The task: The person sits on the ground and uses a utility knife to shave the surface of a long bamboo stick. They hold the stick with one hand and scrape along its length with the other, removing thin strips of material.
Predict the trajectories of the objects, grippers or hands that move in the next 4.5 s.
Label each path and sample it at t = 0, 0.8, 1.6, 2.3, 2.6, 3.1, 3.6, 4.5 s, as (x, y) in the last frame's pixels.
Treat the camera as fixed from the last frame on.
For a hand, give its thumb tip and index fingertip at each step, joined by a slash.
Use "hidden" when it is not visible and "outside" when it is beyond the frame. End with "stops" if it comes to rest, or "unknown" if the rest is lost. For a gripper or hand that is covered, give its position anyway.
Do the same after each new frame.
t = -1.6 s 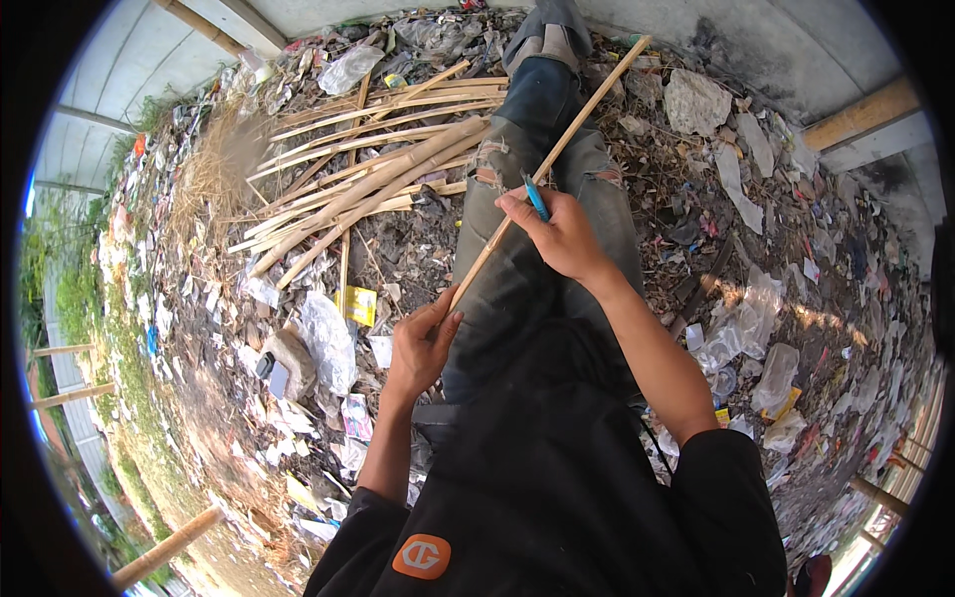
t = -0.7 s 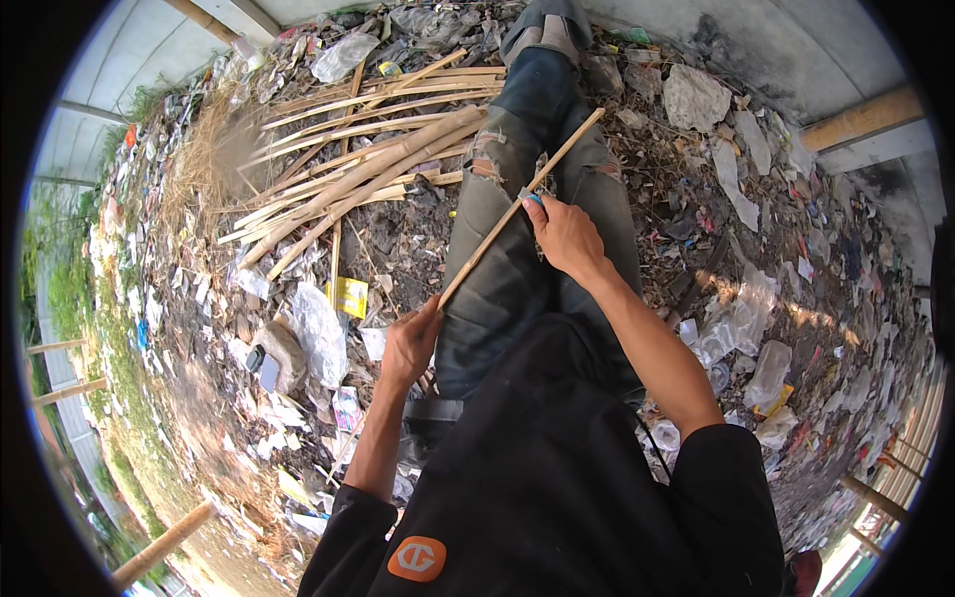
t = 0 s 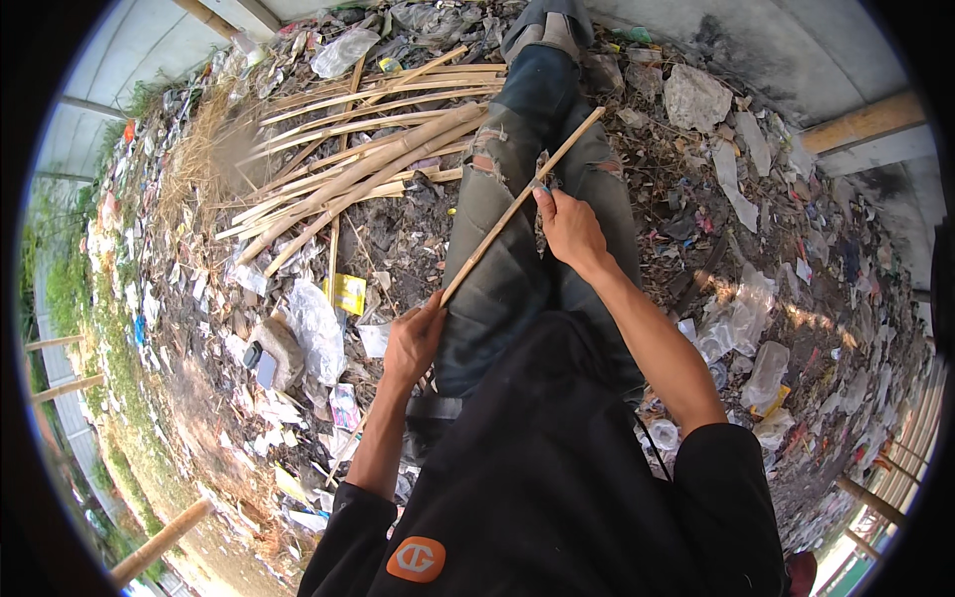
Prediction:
long bamboo stick: (489, 239) (487, 243) (493, 240) (498, 228) (497, 225) (480, 212) (512, 214) (500, 223)
blue utility knife: (543, 193) (527, 209) (532, 262) (513, 261) (530, 227) (583, 193) (552, 198) (538, 193)
left hand: (444, 309)/(442, 288) (450, 304)/(447, 284) (460, 297)/(454, 279) (474, 270)/(468, 271) (466, 275)/(457, 264) (459, 268)/(450, 254) (459, 289)/(459, 270) (426, 322)/(426, 302)
right hand: (534, 193)/(546, 212) (522, 207)/(535, 228) (503, 233)/(522, 267) (492, 246)/(512, 270) (505, 226)/(519, 245) (562, 195)/(575, 202) (520, 185)/(520, 198) (525, 195)/(540, 221)

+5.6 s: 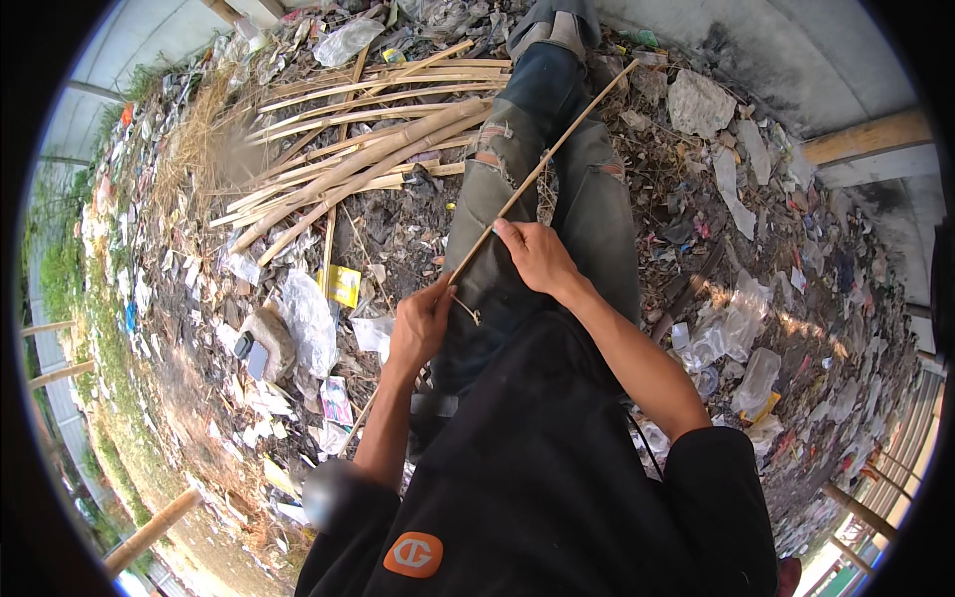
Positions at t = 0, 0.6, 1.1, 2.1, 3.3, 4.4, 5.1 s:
blue utility knife: (509, 231) (529, 206) (495, 249) (527, 208) (491, 266) (483, 252) (479, 256)
left hand: (448, 291)/(446, 275) (449, 290)/(446, 276) (454, 284)/(449, 273) (460, 286)/(455, 270) (470, 283)/(461, 264) (462, 269)/(461, 274) (459, 269)/(461, 285)
right hand: (502, 218)/(512, 244) (517, 202)/(532, 226) (496, 233)/(514, 257) (521, 203)/(538, 228) (496, 247)/(515, 268) (487, 235)/(508, 260) (483, 235)/(502, 259)

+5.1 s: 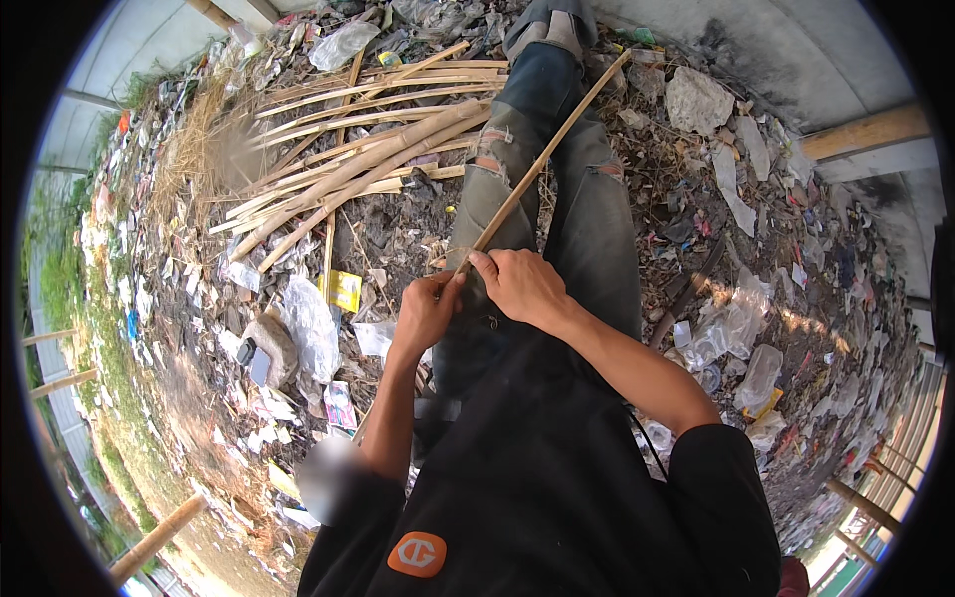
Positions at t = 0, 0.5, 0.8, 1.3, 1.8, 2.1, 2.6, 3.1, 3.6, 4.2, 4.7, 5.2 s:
long bamboo stick: (504, 209) (533, 190) (559, 194) (557, 196) (521, 195) (519, 195) (519, 195) (522, 195) (519, 199) (519, 199) (528, 196) (527, 196)
blue utility knife: (479, 260) (543, 216) (577, 210) (605, 192) (539, 194) (514, 222) (540, 183) (498, 242) (519, 260) (521, 238) (555, 191) (565, 171)
left hand: (459, 274)/(461, 290) (481, 258)/(481, 260) (390, 238)/(405, 241) (412, 317)/(402, 304) (415, 316)/(407, 321) (420, 314)/(407, 329) (431, 303)/(417, 318) (450, 281)/(436, 297) (458, 280)/(441, 300) stops
right hand: (482, 240)/(502, 263) (514, 201)/(517, 216) (552, 187)/(550, 201) (598, 156)/(585, 166) (539, 190)/(546, 212) (514, 211)/(528, 233) (530, 189)/(539, 215) (499, 230)/(515, 253) (498, 228)/(520, 263) (511, 245)/(535, 248) (564, 184)/(573, 206) (552, 173)/(565, 199)

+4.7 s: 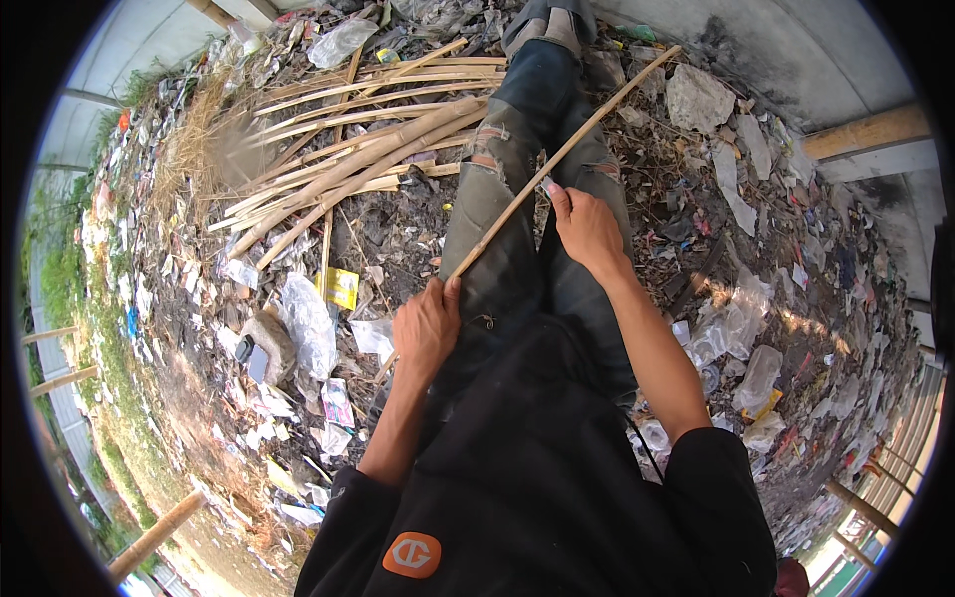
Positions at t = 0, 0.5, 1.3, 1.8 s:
blue utility knife: (551, 190) (562, 169) (538, 185) (542, 184)
right hand: (559, 182)/(570, 205) (548, 171)/(561, 198) (524, 190)/(540, 220) (542, 174)/(548, 207)

